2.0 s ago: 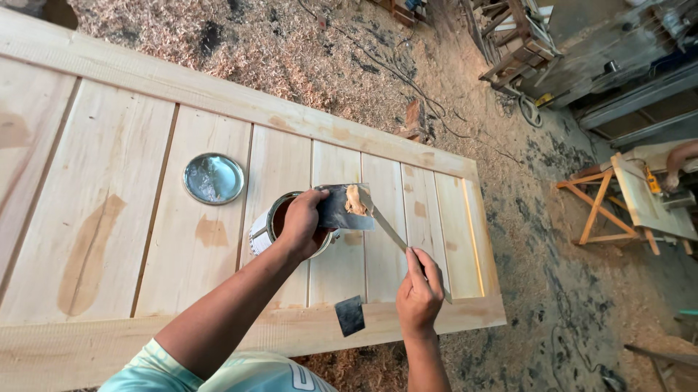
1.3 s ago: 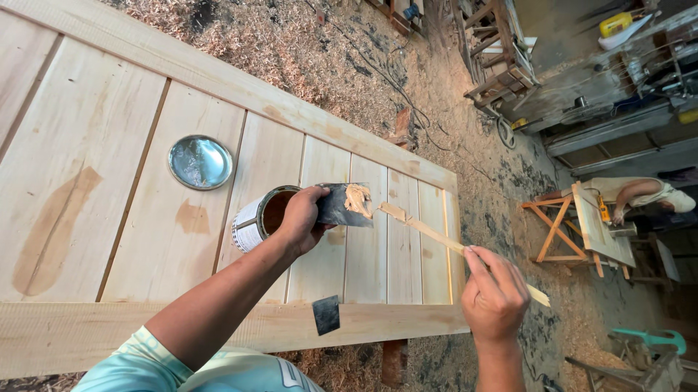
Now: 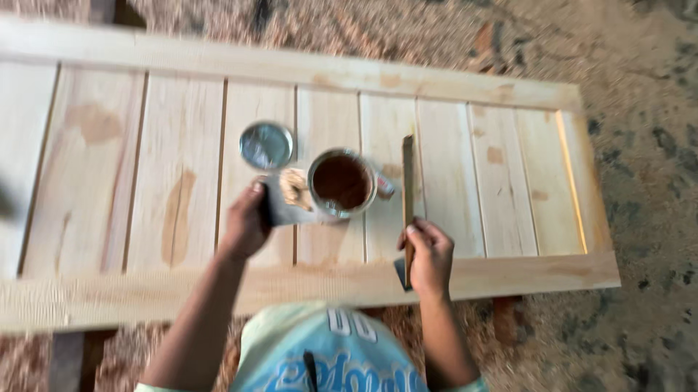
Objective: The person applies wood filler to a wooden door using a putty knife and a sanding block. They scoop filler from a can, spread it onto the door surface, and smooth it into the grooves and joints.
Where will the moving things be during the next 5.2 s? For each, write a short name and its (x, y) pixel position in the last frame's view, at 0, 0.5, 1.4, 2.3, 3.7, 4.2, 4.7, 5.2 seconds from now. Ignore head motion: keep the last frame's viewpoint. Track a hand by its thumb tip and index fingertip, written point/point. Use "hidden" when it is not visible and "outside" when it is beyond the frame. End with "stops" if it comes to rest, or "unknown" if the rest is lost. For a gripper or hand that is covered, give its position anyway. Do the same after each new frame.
dark metal scraper plate with filler blob: (297, 200) (225, 281) hidden (205, 285) stops
dark square metal scraper: (402, 273) (402, 273) (402, 273) (402, 273) (438, 295) (450, 344) (426, 339) hidden
flat wooden stir stick: (409, 211) (402, 219) (422, 257) (397, 240) (355, 197) stops
round metal can lid: (267, 146) (267, 146) (274, 145) (346, 181) (352, 183) stops
white hardener tube: (382, 185) (382, 185) (382, 185) (382, 185) (380, 174) (429, 272) (428, 281) (432, 282)
left hand: (256, 188)/(275, 181) (204, 280)/(199, 273) (303, 156)/(278, 112) (336, 216)/(316, 161) (395, 196)/(388, 185) (418, 294)/(432, 294) (413, 298)/(427, 294) (417, 294)/(432, 290)
right hand: (410, 228)/(405, 222) (407, 233)/(402, 229) (421, 274)/(419, 268) (397, 251)/(393, 243) (440, 295)/(446, 289) (463, 337)/(452, 332) (435, 338)/(436, 334) (419, 333)/(428, 329)

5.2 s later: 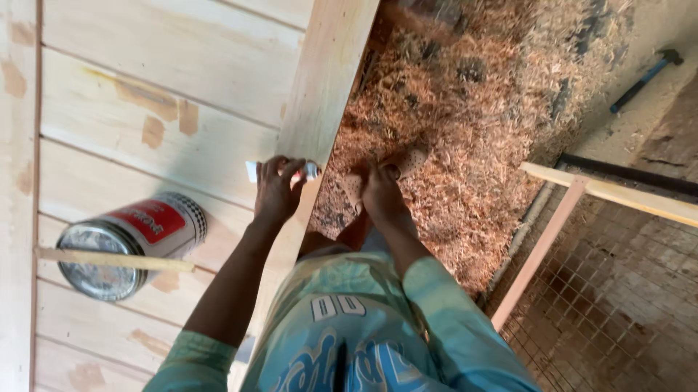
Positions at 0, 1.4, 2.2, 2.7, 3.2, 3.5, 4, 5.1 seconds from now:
dark square metal scraper: hidden (342, 189) (342, 188) (340, 187) (341, 191) (337, 191) (330, 196) (266, 232)
white hardener tube: (282, 171) (272, 169) (272, 168) (272, 167) (272, 167) (267, 168) (279, 171) (104, 277)
left hand: (303, 183)/(304, 162) (301, 138)/(294, 117) (301, 136)/(295, 115) (301, 137)/(294, 116) (301, 134)/(294, 117) (294, 146)/(293, 122) (299, 179)/(301, 162) (190, 351)/(174, 353)
right hand: (366, 177)/(368, 163) (350, 187)/(351, 186) (350, 185)/(352, 183) (349, 186)/(353, 184) (348, 186)/(352, 185) (346, 185)/(349, 183) (348, 183)/(346, 174) (288, 187)/(273, 166)

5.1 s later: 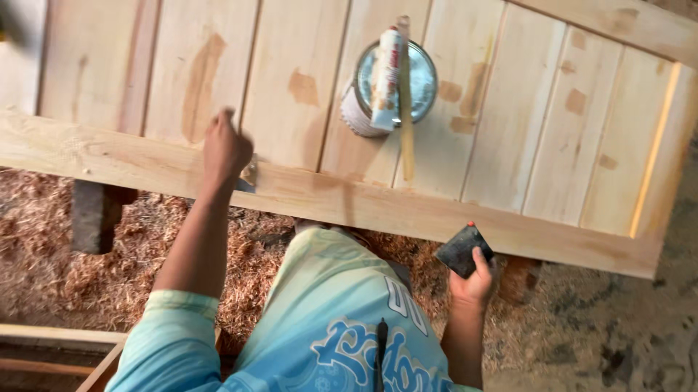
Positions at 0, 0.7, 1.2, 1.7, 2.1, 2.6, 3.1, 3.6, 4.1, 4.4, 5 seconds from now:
dark metal scraper plate with filler blob: (246, 176) (243, 172) (423, 254) (544, 331) (564, 346) (580, 314) (588, 272) (604, 262) (620, 264) (614, 270) (638, 263)
dark square metal scraper: (465, 252) (453, 239) (518, 299) outside (611, 390) (633, 352) (673, 294) (681, 277) (668, 276) (669, 300) outside
left hand: (243, 128)/(234, 106) (243, 177)/(239, 166) (404, 236)/(412, 220) (523, 311)/(533, 292) (547, 323)/(557, 309) (562, 287)/(577, 273) (560, 255)/(582, 244) (572, 250)/(593, 236) (589, 249)/(609, 233) (588, 250)/(607, 233) (597, 248)/(617, 230)
right hand: (475, 248)/(478, 229) (460, 236)/(463, 213) (525, 311)/(517, 291) outside/(581, 388) outside/(603, 389) (659, 362)/(620, 345) (660, 318)/(624, 298) (685, 306)/(638, 290) outside/(660, 288) outside/(661, 288) outside/(666, 276)

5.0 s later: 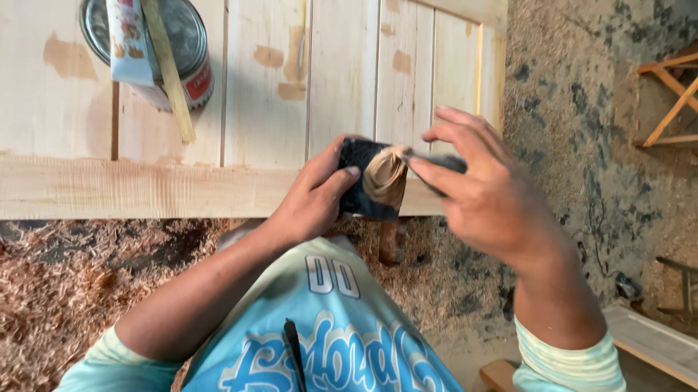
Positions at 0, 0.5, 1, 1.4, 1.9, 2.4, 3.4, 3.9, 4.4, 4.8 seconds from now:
dark metal scraper plate with filler blob: (373, 177) (364, 174) (369, 178) (368, 185) (366, 186) (367, 185) (364, 168) (369, 172) (342, 159) (343, 156)
dark square metal scraper: (438, 167) (422, 183) (434, 174) (404, 205) (403, 204) (420, 197) (425, 209) (433, 220) (430, 177) (405, 175)
left hand: (350, 175)/(368, 153) (344, 170)/(360, 150) (346, 174)/(362, 153) (351, 177)/(369, 157) (348, 176)/(366, 156) (349, 178)/(366, 160) (340, 159)/(345, 156) (338, 154)/(357, 143) (318, 145)/(331, 129) (321, 146)/(334, 132)
right hand: (434, 190)/(395, 183) (441, 208)/(403, 206) (440, 193)/(400, 186) (429, 201)/(395, 197) (430, 198)/(393, 193) (436, 200)/(397, 196) (427, 224)/(405, 200) (446, 209)/(440, 190) (444, 175)/(445, 168) (418, 180)/(417, 165)

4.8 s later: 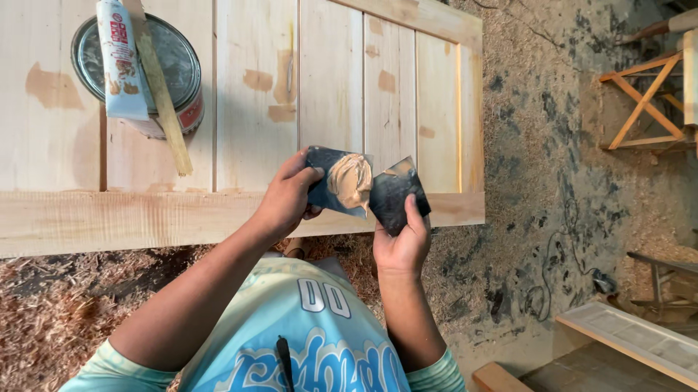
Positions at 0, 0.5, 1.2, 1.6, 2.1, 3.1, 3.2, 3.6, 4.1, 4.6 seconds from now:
dark metal scraper plate with filler blob: (339, 181) (335, 164) (357, 218) (359, 219) (367, 154) (400, 160) (386, 159) (299, 162) (277, 168) (327, 153)
dark square metal scraper: (398, 195) (359, 214) (426, 197) (402, 207) (453, 214) (457, 209) (476, 224) (427, 217) (380, 173) (361, 152)
left hand: (318, 172)/(330, 157) (315, 160)/(324, 145) (343, 191)/(359, 186) (355, 187)/(362, 197) (346, 133)/(357, 128) (380, 160)/(390, 138) (366, 156)/(375, 137) (283, 159)/(285, 149) (268, 174)/(268, 162) (318, 157)/(321, 151)
right hand: (411, 199)/(409, 185) (371, 211)/(370, 198) (432, 188)/(432, 183) (407, 196)/(408, 193) (455, 207)/(459, 203) (468, 222)/(468, 210) (477, 224)/(480, 213) (437, 216)/(437, 207) (380, 176)/(381, 169) (370, 154)/(360, 146)

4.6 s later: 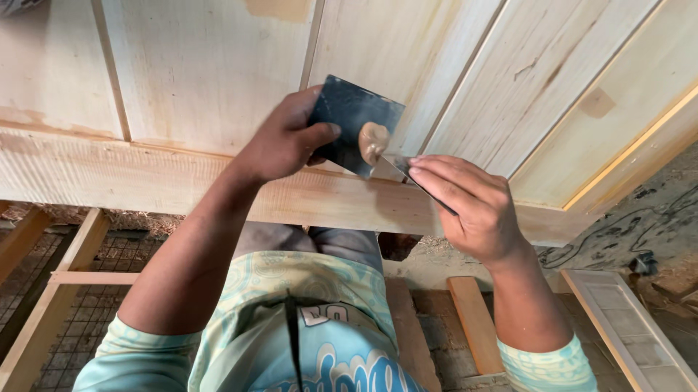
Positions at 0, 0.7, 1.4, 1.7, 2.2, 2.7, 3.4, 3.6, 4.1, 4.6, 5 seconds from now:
dark metal scraper plate with filler blob: (356, 125) (376, 116) (281, 141) (250, 156) (271, 168) (289, 175) (342, 181) (356, 183) (366, 181) (382, 188) (393, 189)
dark square metal scraper: (414, 177) (402, 168) (351, 183) (356, 181) (363, 190) (389, 186) (438, 192) (435, 199) (465, 187) (457, 203) (465, 207)
left hand: (331, 132)/(346, 113) (354, 119)/(373, 102) (260, 147)/(269, 130) (231, 162)/(238, 143) (251, 174)/(260, 159) (268, 178)/(282, 162) (325, 186)/(337, 171) (339, 187)/(349, 172) (352, 187)/(360, 174) (368, 193)/(376, 180) (380, 194)/(387, 181)
right hand: (432, 184)/(417, 169) (418, 180)/(397, 165) (372, 187)/(350, 173) (392, 181)/(362, 176) (383, 193)/(360, 184) (409, 189)/(384, 180) (445, 193)/(428, 186) (443, 209)/(427, 195) (477, 190)/(456, 184) (485, 201)/(455, 200) (473, 210)/(455, 199)

